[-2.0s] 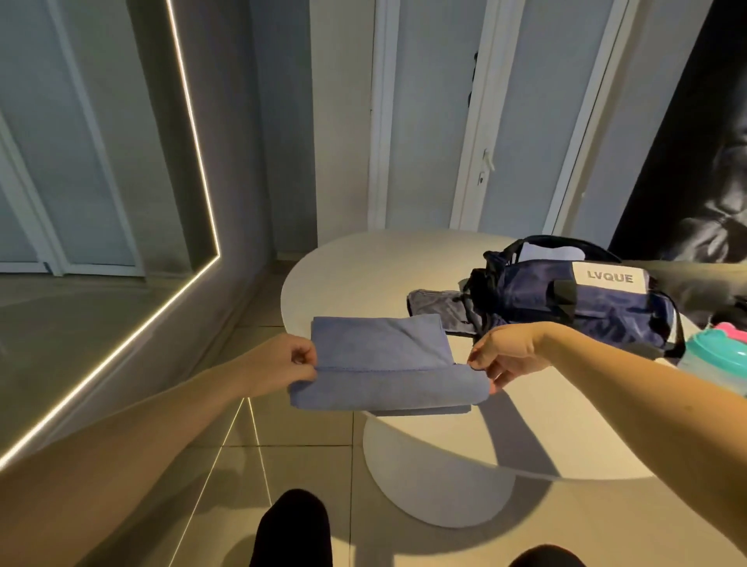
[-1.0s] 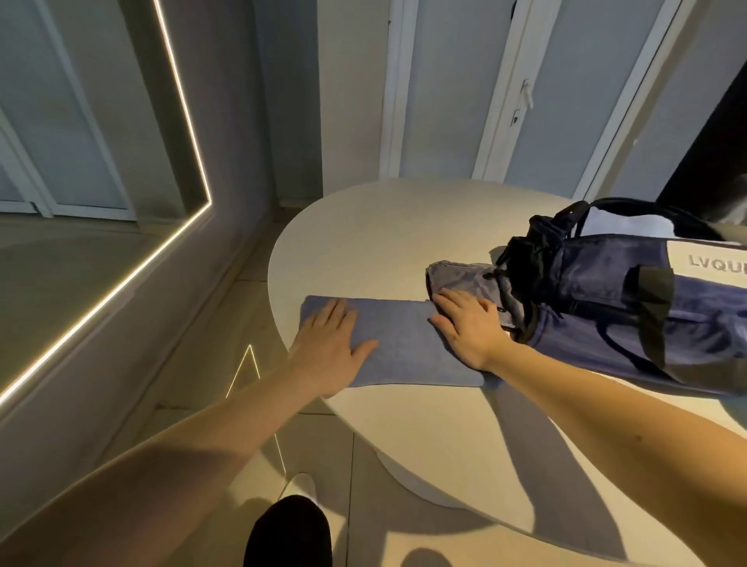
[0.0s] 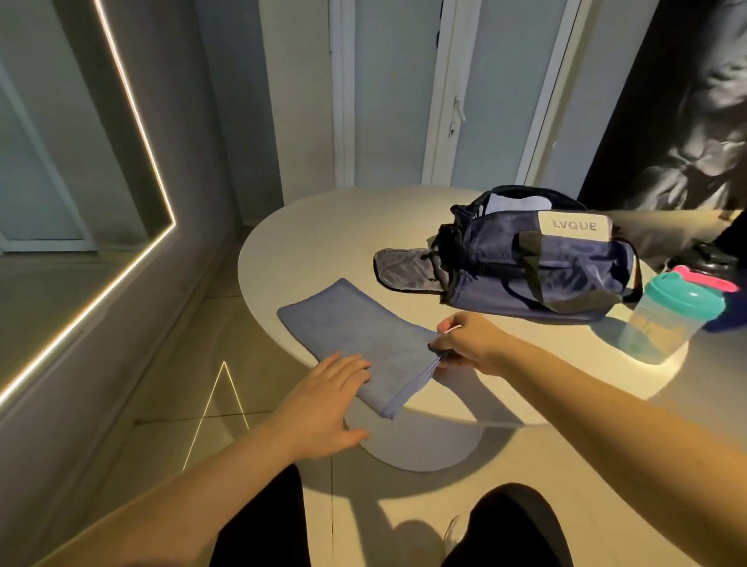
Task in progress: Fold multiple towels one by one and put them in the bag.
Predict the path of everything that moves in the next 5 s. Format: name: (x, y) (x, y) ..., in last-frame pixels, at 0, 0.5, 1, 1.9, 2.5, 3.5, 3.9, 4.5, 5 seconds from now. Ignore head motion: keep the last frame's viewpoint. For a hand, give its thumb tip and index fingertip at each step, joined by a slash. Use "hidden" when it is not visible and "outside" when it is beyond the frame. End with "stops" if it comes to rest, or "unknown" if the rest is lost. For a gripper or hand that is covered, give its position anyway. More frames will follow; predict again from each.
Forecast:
blue towel: (362, 341) (386, 363) (360, 330) (325, 336) (354, 356) (545, 218) (609, 132) (589, 140) (582, 177)
navy duffel bag: (535, 260) (535, 260) (535, 260) (535, 260) (535, 260) (535, 260) (532, 267) (540, 250) (527, 280)
left hand: (370, 434)/(370, 379) (384, 415)/(391, 398) (341, 324)/(343, 332) (313, 344)/(310, 346) (333, 394)/(321, 378) (489, 202)/(494, 220) (544, 196)/(542, 196) (584, 174)/(583, 181) (540, 193)/(537, 182)
right hand: (433, 350)/(439, 336) (470, 372)/(444, 365) (414, 306)/(412, 310) (346, 323)/(357, 318) (388, 338)/(404, 343) (495, 239)/(511, 232) (590, 166)/(605, 159) (576, 184)/(585, 182) (571, 211)/(582, 213)

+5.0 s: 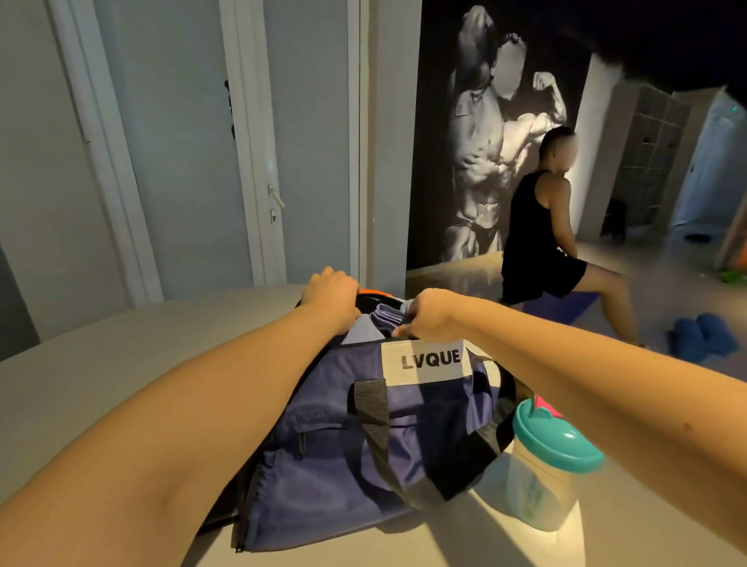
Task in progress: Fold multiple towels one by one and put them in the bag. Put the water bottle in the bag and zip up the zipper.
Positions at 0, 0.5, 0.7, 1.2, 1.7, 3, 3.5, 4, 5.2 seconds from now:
blue towel: (390, 318) (383, 337) (381, 326) (408, 335) (408, 335) hidden hidden hidden hidden
navy duffel bag: (373, 427) (362, 428) (362, 429) (374, 430) (359, 424) (195, 489) (188, 497) (188, 497) (162, 464)
shaker bottle with teal lid: (549, 465) (549, 465) (549, 465) (549, 465) (549, 465) (549, 465) (549, 465) (550, 479) (230, 537)
left hand: (357, 305)/(351, 291) (332, 239)/(331, 240) (333, 276)/(333, 271) (419, 355)/(419, 358) (311, 310)/(303, 285) (208, 403)/(154, 399) (495, 469)/(463, 438) (548, 454)/(511, 425) (132, 550)/(113, 513)
right hand: (397, 329)/(411, 324) (367, 358)/(378, 338) (373, 337)/(387, 348) (440, 354)/(432, 355) (388, 391)/(419, 329) (317, 437)/(307, 387) (568, 502)/(600, 521) (545, 489)/(584, 432) outside/(252, 458)

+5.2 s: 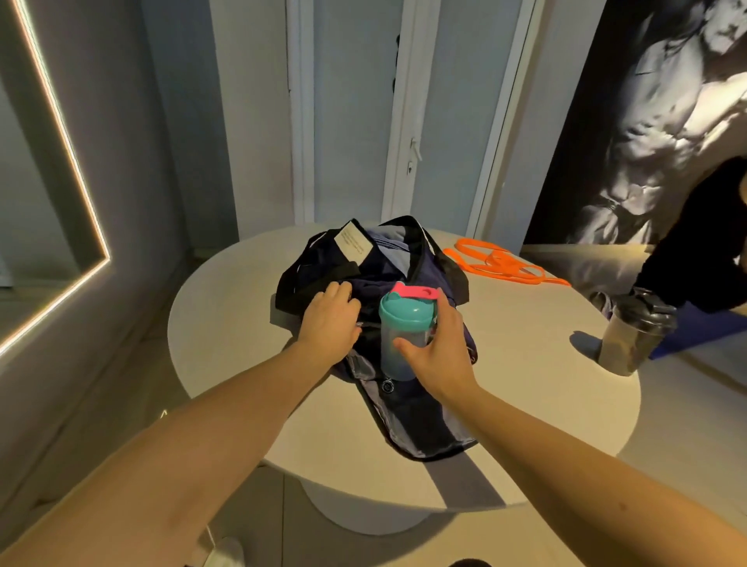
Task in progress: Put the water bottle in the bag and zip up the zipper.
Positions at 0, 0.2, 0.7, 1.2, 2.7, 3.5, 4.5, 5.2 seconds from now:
navy duffel bag: (371, 292) (371, 288) (378, 267) (372, 278) (370, 299) (404, 289) (375, 289) (374, 290)
shaker bottle with teal lid: (406, 333) (402, 331) (395, 317) (380, 329) (339, 319) stops
dark shaker bottle with black lid: (634, 333) (634, 333) (634, 333) (634, 333) (634, 333) (624, 334) (432, 331) (405, 329)
left hand: (362, 321)/(353, 304) (354, 326)/(347, 313) (371, 269)/(369, 278) (391, 320)/(363, 293) (466, 316)/(475, 304) (633, 312)/(621, 307) (392, 322)/(402, 309) (408, 344)/(395, 304)
right hand: (394, 340)/(431, 291) (396, 338)/(438, 277) (389, 336)/(413, 284) (404, 328)/(410, 281) (539, 320)/(550, 319) (618, 327)/(663, 312) (432, 349)/(466, 296) (429, 330)/(428, 325)

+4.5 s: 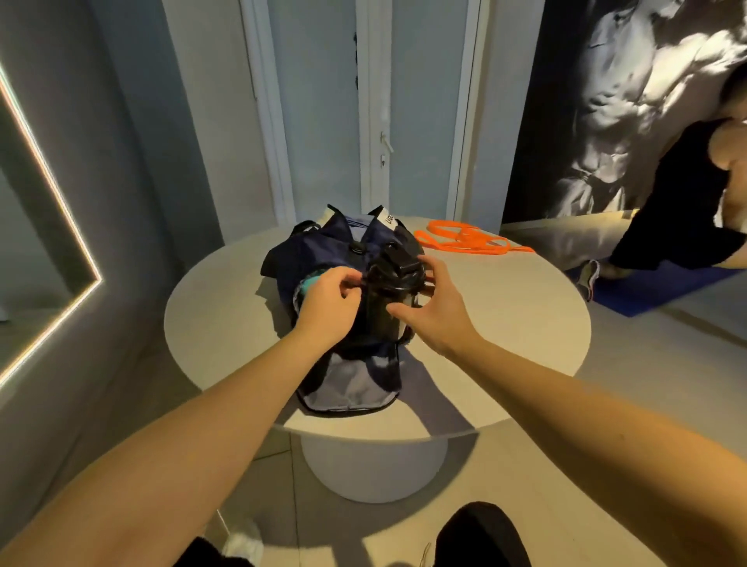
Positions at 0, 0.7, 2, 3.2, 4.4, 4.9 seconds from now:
navy duffel bag: (344, 269) (347, 272) (344, 277) (360, 293) (354, 314) (348, 313)
shaker bottle with teal lid: (308, 288) (308, 288) (308, 294) (281, 274) hidden hidden
dark shaker bottle with black lid: (391, 295) (367, 297) (340, 308) hidden hidden hidden
left hand: (355, 290)/(362, 279) (372, 308)/(357, 276) (333, 300)/(287, 260) (304, 274)/(294, 290) (438, 242)/(427, 247) (417, 248)/(418, 242)
right hand: (388, 306)/(413, 259) (393, 297)/(392, 293) (356, 286)/(367, 283) (339, 265)/(363, 288) (452, 266)/(448, 264) (440, 277)/(440, 274)

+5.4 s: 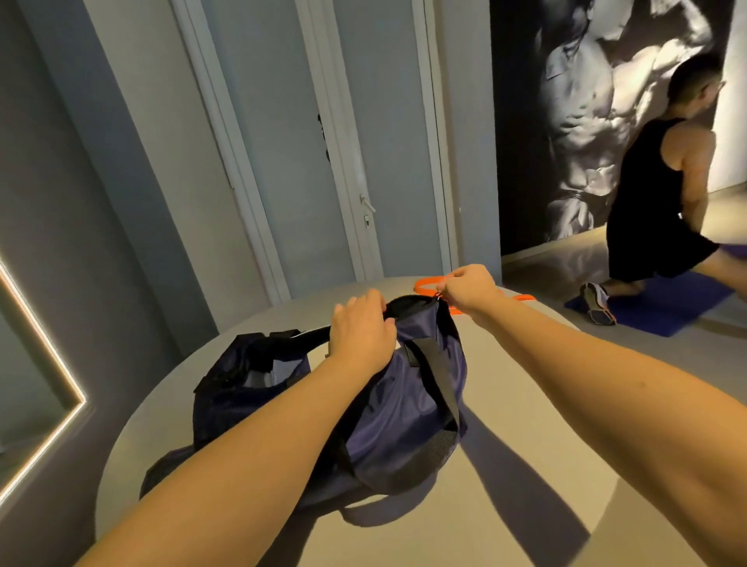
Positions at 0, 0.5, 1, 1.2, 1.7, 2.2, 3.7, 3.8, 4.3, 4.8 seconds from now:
navy duffel bag: (338, 409) (333, 408) (335, 410) (331, 407) (343, 401) (361, 399) (333, 410) (332, 411) (332, 410) (297, 415)
left hand: (390, 309)/(382, 307) (442, 300)/(436, 300) (434, 289)/(424, 304) (425, 281)/(418, 301) (391, 288)/(390, 304) (341, 289)/(346, 310) (220, 329)/(217, 350) (218, 325)/(234, 343) (223, 360)/(242, 350) (186, 392)/(186, 398)
right hand: (448, 293)/(449, 298) (440, 286)/(437, 292) (438, 327)/(426, 311) (435, 316)/(428, 306) (449, 312)/(442, 310) (434, 312)/(430, 318) (306, 335)/(303, 337) (284, 338)/(289, 331) (185, 463)/(248, 383) (218, 468)/(265, 386)

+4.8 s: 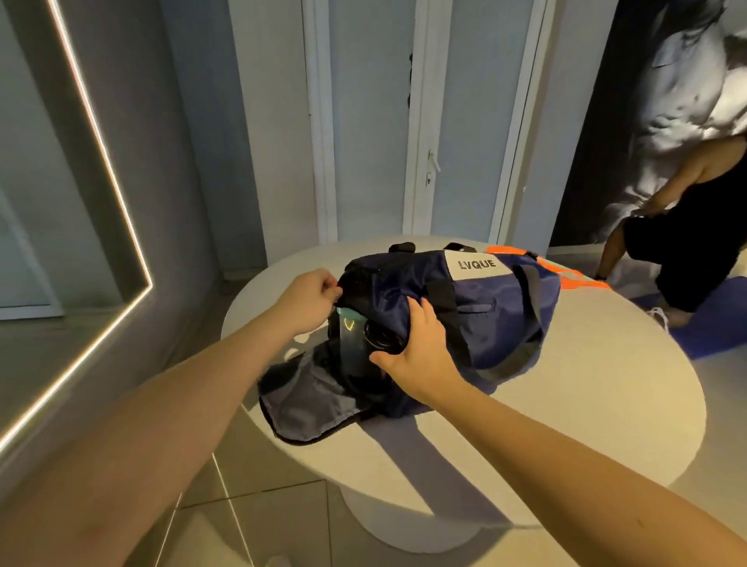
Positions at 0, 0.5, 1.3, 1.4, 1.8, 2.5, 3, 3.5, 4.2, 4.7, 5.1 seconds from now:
navy duffel bag: (438, 327) (382, 316) (397, 336) (394, 334) (384, 334) (385, 336) (384, 338) (390, 335) (408, 340) (401, 342) (396, 337)
left hand: (338, 286)/(336, 291) (355, 332)/(348, 334) (394, 432)/(393, 428) (383, 390)/(381, 388) (373, 340)/(370, 336) (367, 350)/(368, 345) (403, 364)/(397, 341) (462, 354)/(454, 342) (416, 339)/(409, 347) (379, 349)/(374, 365) (357, 372)/(355, 392)
right hand: (370, 353)/(410, 297) (408, 359)/(423, 301) (455, 406)/(458, 415) (470, 384)/(463, 396) (462, 421)/(467, 407) (458, 411)/(474, 415) (461, 362)/(461, 359) (476, 342)/(470, 347) (485, 367)/(488, 360) (432, 350)/(431, 341) (396, 354)/(390, 348)

